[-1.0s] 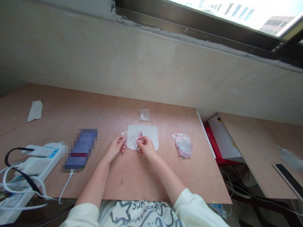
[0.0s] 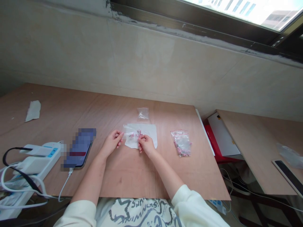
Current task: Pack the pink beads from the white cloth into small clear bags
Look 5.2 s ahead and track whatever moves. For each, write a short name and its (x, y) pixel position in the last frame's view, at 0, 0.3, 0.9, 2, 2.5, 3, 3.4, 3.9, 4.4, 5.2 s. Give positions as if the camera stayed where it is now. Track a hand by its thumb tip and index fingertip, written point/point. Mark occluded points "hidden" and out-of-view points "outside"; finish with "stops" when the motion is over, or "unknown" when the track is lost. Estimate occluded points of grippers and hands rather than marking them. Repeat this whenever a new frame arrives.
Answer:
small clear zip bag: (131, 136) (132, 135) (133, 135) (134, 135) (134, 136) (138, 135) (141, 140) (140, 137) (141, 139) (141, 142)
left hand: (126, 133)/(123, 136) (126, 131)/(123, 134) (128, 130)/(124, 132) (130, 128)/(126, 130) (129, 129)/(125, 131) (129, 141)/(127, 143) (135, 132)/(135, 133) (134, 130)/(134, 133) (140, 132)/(139, 136) (141, 134)/(139, 138)
right hand: (138, 139)/(140, 138) (138, 139)/(140, 139) (139, 139)/(140, 139) (140, 138)/(141, 139) (140, 138)/(141, 139) (148, 130)/(149, 131) (147, 132)/(145, 130) (147, 130)/(147, 133) (144, 132)/(146, 134) (143, 134)/(143, 135)

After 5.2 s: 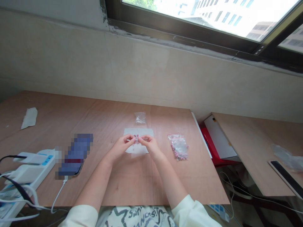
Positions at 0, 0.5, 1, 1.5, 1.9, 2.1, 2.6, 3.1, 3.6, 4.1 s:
small clear zip bag: (137, 146) (135, 147) (135, 146) (137, 132) (138, 118) stops
small clear zip bag: hidden hidden hidden hidden hidden hidden (177, 142) (178, 144) (139, 146) (135, 147)
left hand: (137, 139)/(136, 143) (134, 137)/(133, 142) (133, 137)/(132, 141) (122, 133)/(124, 134) (123, 141)/(124, 141) (122, 141)/(124, 141) (123, 141)/(124, 141) (123, 141)/(124, 141) (135, 146)/(138, 145) (137, 146)/(136, 146)
right hand: (139, 138)/(140, 140) (138, 137)/(140, 140) (140, 136)/(143, 141) (139, 133)/(140, 134) (142, 117)/(143, 117) (142, 117)/(144, 116) (174, 145)/(178, 141) (184, 144)/(182, 142) (143, 143)/(142, 144) (134, 142)/(138, 147)

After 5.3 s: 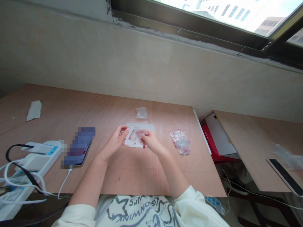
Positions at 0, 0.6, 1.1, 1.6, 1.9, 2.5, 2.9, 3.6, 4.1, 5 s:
left hand: (130, 131)/(130, 129) (125, 135)/(122, 137) (127, 135)/(124, 136) (126, 136)/(124, 137) (127, 135)/(124, 138) (131, 130)/(129, 134) (134, 130)/(132, 133) (126, 138)/(125, 135) (136, 130)/(136, 132) (137, 132)/(135, 134)
right hand: (141, 137)/(136, 135) (139, 136)/(139, 137) (138, 138)/(140, 139) (138, 137)/(141, 140) (138, 138)/(141, 140) (139, 137)/(142, 140) (140, 136)/(142, 139) (146, 132)/(147, 133) (147, 131)/(145, 127) (146, 131)/(147, 133)

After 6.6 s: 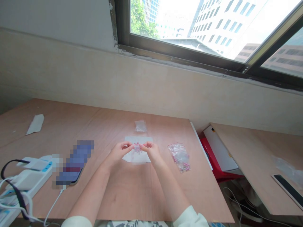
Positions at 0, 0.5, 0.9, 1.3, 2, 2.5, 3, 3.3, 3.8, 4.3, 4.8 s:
small clear zip bag: (137, 153) (142, 126) stops
left hand: (135, 146)/(134, 150) (122, 149)/(123, 151) (120, 154)/(123, 156) (120, 154)/(123, 156) (120, 154)/(123, 156) (121, 154)/(123, 156) (119, 147)/(121, 147) (129, 131)/(130, 127) (137, 128)/(137, 123) (139, 128)/(138, 121) (123, 139)/(122, 139)
right hand: (140, 144)/(143, 147) (143, 129)/(144, 130) (141, 125)/(143, 125) (142, 128)/(144, 127) (145, 125)/(147, 124) (133, 130)/(133, 122) (141, 125)/(144, 119) (149, 122)/(150, 123) (145, 126)/(147, 124) (145, 127)/(146, 122) (170, 144)/(172, 139)

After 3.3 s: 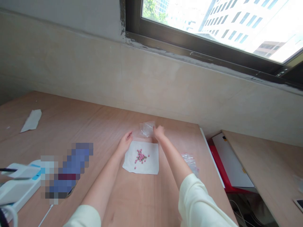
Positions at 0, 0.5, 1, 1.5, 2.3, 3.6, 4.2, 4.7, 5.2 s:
small clear zip bag: hidden hidden hidden hidden (178, 168) (140, 169) (140, 173) (142, 172) (133, 169)
left hand: (132, 136)/(133, 131) (141, 132)/(141, 125) (144, 132)/(143, 124) (125, 146)/(124, 146) (129, 162)/(129, 157) (143, 167)/(142, 167) (139, 169)/(137, 168) (141, 175)/(141, 175) (132, 164)/(132, 166)
right hand: (155, 126)/(156, 126) (151, 131)/(152, 127) (150, 131)/(151, 125) (178, 156)/(181, 150) (185, 169)/(179, 165) (143, 161)/(145, 167) (143, 168)/(145, 172) (142, 170)/(140, 164) (138, 166)/(138, 162)

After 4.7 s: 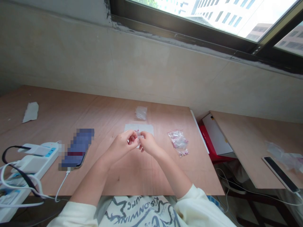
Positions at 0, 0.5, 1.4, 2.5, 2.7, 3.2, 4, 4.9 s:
small clear zip bag: (138, 141) (132, 141) (127, 138) (131, 137) (131, 137) (132, 137) (132, 137) (133, 136)
left hand: (138, 140)/(137, 141) (130, 137)/(131, 140) (120, 136)/(121, 137) (127, 130)/(125, 131) (128, 130)/(126, 130) (128, 129)/(127, 131) (128, 130)/(127, 132) (125, 139)/(125, 140)
right hand: (139, 141)/(137, 137) (136, 139)/(135, 136) (135, 139)/(137, 140) (136, 138)/(138, 140) (136, 137)/(138, 140) (136, 138)/(138, 140) (136, 137)/(138, 140) (141, 133)/(141, 135)

